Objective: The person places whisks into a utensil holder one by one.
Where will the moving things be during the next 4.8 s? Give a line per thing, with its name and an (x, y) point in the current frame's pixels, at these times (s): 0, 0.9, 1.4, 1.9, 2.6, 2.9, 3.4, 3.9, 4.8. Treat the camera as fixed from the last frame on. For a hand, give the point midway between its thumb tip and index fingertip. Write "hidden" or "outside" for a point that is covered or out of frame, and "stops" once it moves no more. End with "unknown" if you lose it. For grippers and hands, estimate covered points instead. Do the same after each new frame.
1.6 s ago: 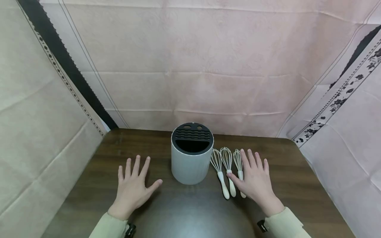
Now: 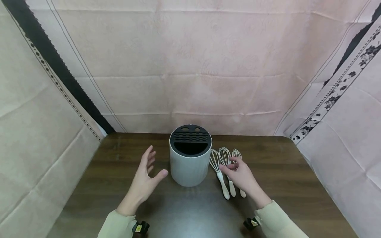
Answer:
white whisk: (219, 173) (219, 173) (218, 173) (219, 173) (225, 168) (228, 160) (237, 144) (241, 140) (232, 139)
left hand: (157, 158) (168, 144) (174, 142) stops
right hand: (223, 162) (218, 167) (217, 171) (218, 171) (224, 164) (228, 157) (238, 144) (242, 139) (232, 139)

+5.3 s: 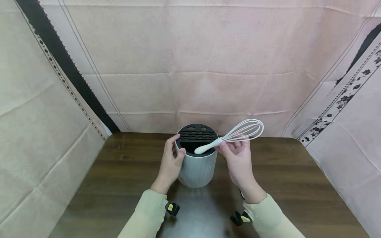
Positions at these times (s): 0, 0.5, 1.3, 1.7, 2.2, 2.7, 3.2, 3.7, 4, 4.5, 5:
white whisk: (225, 138) (216, 139) (209, 142) (203, 144) stops
right hand: (225, 138) (216, 140) (213, 141) (211, 142) (220, 143) (238, 148) (248, 153) (249, 162) (247, 165) (246, 166) (250, 162)

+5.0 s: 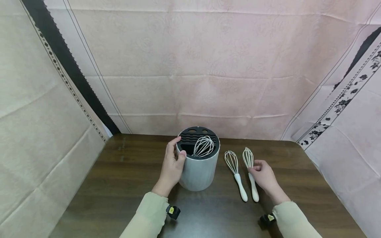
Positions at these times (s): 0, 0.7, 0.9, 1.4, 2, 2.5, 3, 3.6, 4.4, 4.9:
narrow white whisk: (251, 174) (258, 145) (260, 138) (258, 133) (249, 126) (235, 124) (217, 127) (206, 128) (195, 140) (195, 139)
right hand: (250, 164) (261, 139) (264, 134) (265, 128) (255, 122) (242, 120) (223, 123) (212, 121) (206, 127) (201, 128)

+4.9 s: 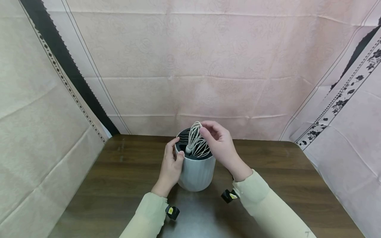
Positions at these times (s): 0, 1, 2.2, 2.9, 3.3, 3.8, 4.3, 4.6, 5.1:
white whisk: (235, 176) (235, 176) (235, 176) (235, 175) (238, 171) (240, 155) (238, 151) (239, 145) (241, 131)
right hand: (199, 128) (212, 133) (234, 167) (234, 172) (237, 168) (239, 153) (239, 148) (240, 144) (240, 133)

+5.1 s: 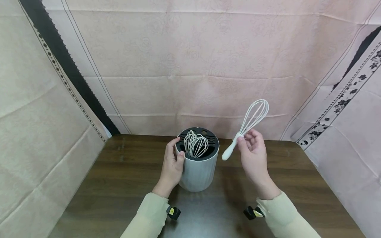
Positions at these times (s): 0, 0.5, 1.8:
white whisk: (243, 132) (234, 128) (223, 134)
right hand: (241, 134) (232, 130) (222, 135)

